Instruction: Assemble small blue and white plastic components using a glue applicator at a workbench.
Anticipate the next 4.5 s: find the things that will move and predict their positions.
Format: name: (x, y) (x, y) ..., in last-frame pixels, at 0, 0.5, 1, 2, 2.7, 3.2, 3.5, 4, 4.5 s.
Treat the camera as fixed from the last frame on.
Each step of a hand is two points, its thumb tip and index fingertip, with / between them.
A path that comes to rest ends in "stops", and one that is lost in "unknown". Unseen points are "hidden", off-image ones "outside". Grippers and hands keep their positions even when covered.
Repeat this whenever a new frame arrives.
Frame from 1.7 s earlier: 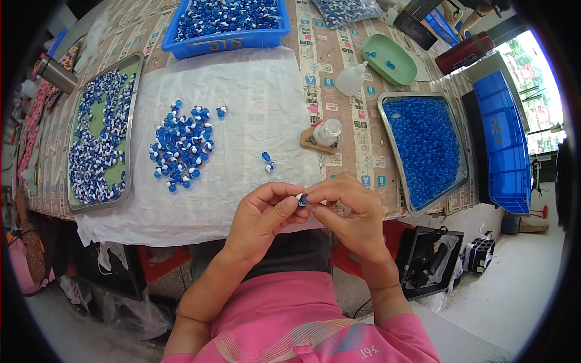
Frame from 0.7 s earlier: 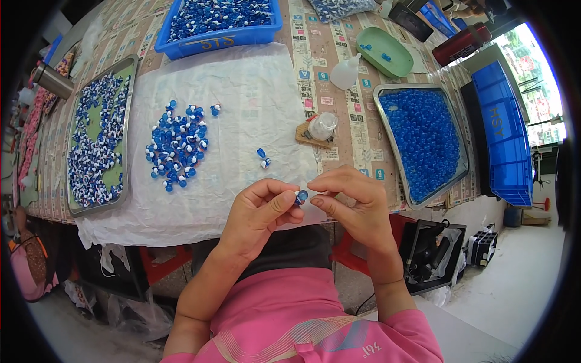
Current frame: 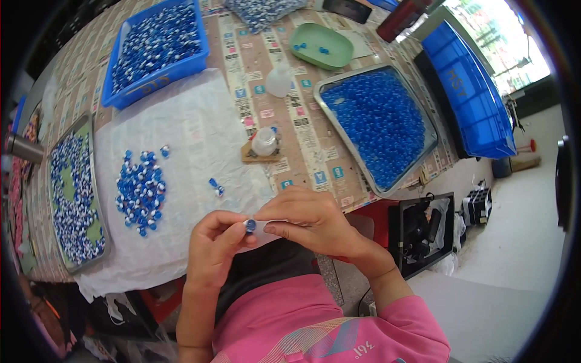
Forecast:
small blue and white component: (248, 227) (167, 181) stops
translucent blue bead: (251, 224) (170, 185) stops
small blue and white component: (213, 182) (213, 182) (213, 182) (216, 181) (224, 187) (231, 196) (227, 192) (219, 187) (218, 185)
translucent blue bead: hidden hidden (356, 155) (264, 184) (257, 181) (254, 187) (249, 181) (240, 124) (230, 119)
left hand: (238, 225)/(241, 220) (160, 206)/(156, 192) (206, 218)/(202, 202) (214, 197)/(210, 177) (222, 194)/(221, 180) (227, 200)/(227, 187) (218, 191)/(223, 185) (208, 189)/(214, 179) (208, 191)/(212, 178)
right hand: (276, 224)/(267, 213) (374, 144)/(371, 133) (357, 161)/(355, 146) (268, 193)/(263, 178) (265, 190)/(259, 178) (261, 195)/(255, 182) (259, 189)/(253, 177) (251, 127)/(243, 115) (240, 120)/(234, 113)

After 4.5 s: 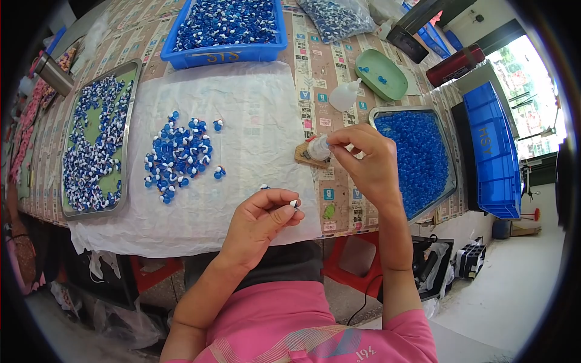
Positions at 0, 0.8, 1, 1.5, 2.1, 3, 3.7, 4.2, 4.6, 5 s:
small blue and white component: (295, 204) (295, 206) (296, 207) (298, 212) (297, 212) (231, 184) (219, 165) stops
translucent blue bead: (329, 144) (299, 204) (300, 206) (301, 211) (300, 210) (234, 184) (224, 164) stops
small blue and white component: (264, 188) (264, 188) (264, 188) (264, 188) (264, 188) (264, 188) (279, 198) (290, 206) (287, 203) (287, 200)
translucent blue bead: hidden hidden hidden hidden hidden hidden hidden (362, 191) (330, 196) (323, 196)
left hand: (288, 208)/(293, 196) (290, 208)/(298, 195) (293, 209)/(298, 196) (295, 213)/(300, 205) (295, 208)/(301, 204) (252, 189)/(251, 178) (296, 201)/(302, 190) (309, 207)/(309, 198) (304, 207)/(303, 197) (298, 204)/(298, 192)
right hand: (337, 148)/(334, 140) (315, 210)/(312, 201) (315, 212)/(313, 202) (314, 220)/(311, 213) (318, 216)/(317, 202) (423, 175)/(424, 165) (414, 168)/(417, 154) (362, 200)/(363, 184) (331, 205)/(331, 189) (324, 205)/(322, 188)

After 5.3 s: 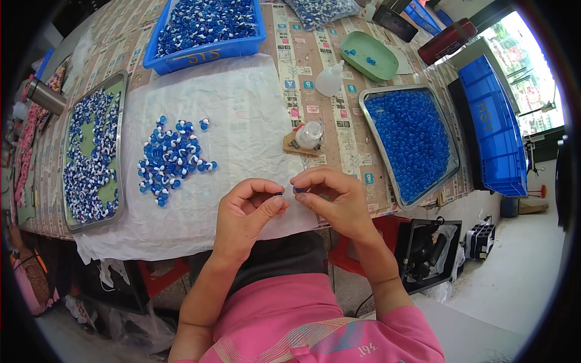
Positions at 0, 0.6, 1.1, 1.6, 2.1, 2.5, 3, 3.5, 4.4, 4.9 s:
small blue and white component: (279, 193) (282, 193) (276, 190) (273, 190) (271, 187) (270, 186) (280, 191) (283, 193) (286, 198) (283, 195)
translucent blue bead: (299, 190) (285, 193) (312, 173) (315, 161) (308, 126) (302, 133) (280, 190) (281, 193) (285, 196) (317, 133)
left hand: (279, 199)/(277, 188) (277, 200)/(275, 187) (268, 199)/(271, 183) (259, 191)/(263, 182) (258, 195)/(264, 180) (254, 193)/(259, 178) (266, 195)/(270, 181) (270, 201)/(275, 184) (268, 201)/(276, 186) (266, 195)/(271, 185)
right hand: (302, 198)/(298, 184) (291, 200)/(286, 187) (316, 183)/(315, 170) (320, 169)/(319, 156) (315, 131)/(313, 120) (314, 138)/(310, 128) (292, 197)/(287, 187) (293, 198)/(289, 190) (293, 206)/(292, 196) (325, 139)/(324, 128)

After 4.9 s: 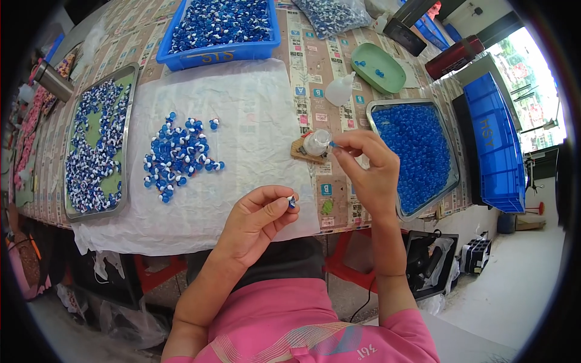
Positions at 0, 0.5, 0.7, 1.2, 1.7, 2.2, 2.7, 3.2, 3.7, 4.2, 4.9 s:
small blue and white component: (291, 201) (277, 202) (275, 198) (283, 198) (288, 203) (291, 207) (293, 209) (296, 211) (289, 204) (290, 209) (289, 210)
translucent blue bead: (333, 144) (308, 136) (306, 143) (288, 197) (293, 201) (295, 205) (297, 208) (300, 211) (294, 204) (294, 209) (292, 212)
left hand: (281, 201)/(286, 192) (270, 204)/(275, 191) (268, 203)/(273, 190) (275, 202)/(281, 188) (279, 208)/(285, 191) (282, 209)/(287, 199) (285, 209)/(290, 201) (288, 213)/(292, 203) (277, 198)/(290, 195) (278, 207)/(286, 198) (282, 217)/(285, 206)
right hand: (340, 151)/(340, 140) (315, 141)/(312, 130) (315, 150)/(311, 138) (295, 204)/(292, 190) (300, 208)/(298, 194) (302, 213)/(301, 200) (303, 217)/(301, 208) (308, 216)/(304, 208) (306, 209)/(301, 194) (302, 216)/(301, 204) (300, 217)/(299, 209)

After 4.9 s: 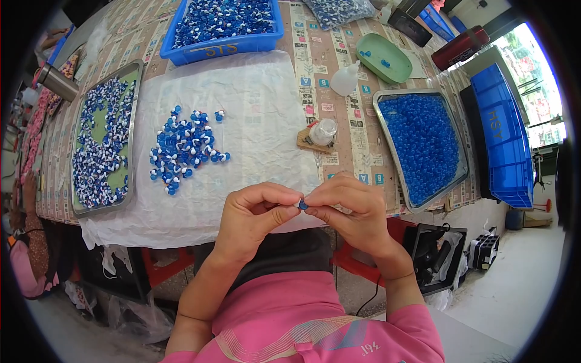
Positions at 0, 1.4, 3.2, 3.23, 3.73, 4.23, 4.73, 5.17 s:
pile of assembled blue and white pieces: (183, 148) (183, 148) (199, 132) (199, 130) (205, 49) (217, 12) stops
left hand: (293, 211)/(296, 199) (186, 227)/(120, 175) (116, 72)/(126, 65) (117, 69)/(128, 64) outside outside (70, 74)/(95, 65) (39, 168)/(47, 163)
right hand: (312, 211)/(310, 202) (202, 236)/(183, 161) (135, 107)/(130, 90) (135, 105)/(129, 86) (152, 4)/outside outside (147, 103)/(155, 52) (139, 88)/(147, 84)

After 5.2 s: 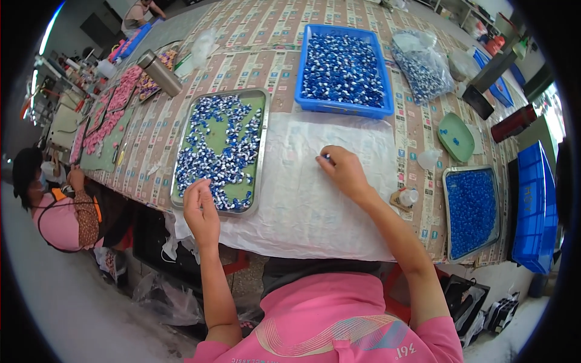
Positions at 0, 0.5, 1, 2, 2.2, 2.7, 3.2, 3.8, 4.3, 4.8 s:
handful of blue and white components: (221, 134) (221, 134) (221, 134) (221, 111) (227, 110) (221, 132) (218, 127) (221, 140) (221, 147) (212, 148)
left hand: (205, 186)/(208, 181) (197, 186)/(168, 165) (204, 172)/(177, 148) (203, 93)/(193, 83) (212, 104)/(208, 90) (202, 94)/(193, 87) (190, 90)/(192, 85) (193, 108)/(205, 110) (203, 135)/(196, 122) (190, 132)/(201, 126)
right hand: (321, 157)/(325, 155) (326, 59)/(334, 43) (229, 142)/(227, 122) (213, 107)/(224, 86) (218, 106)/(224, 87) (208, 104)/(215, 81) (203, 100)/(210, 82) (210, 134)/(207, 110) (214, 166)/(204, 125) (203, 153)/(200, 126)

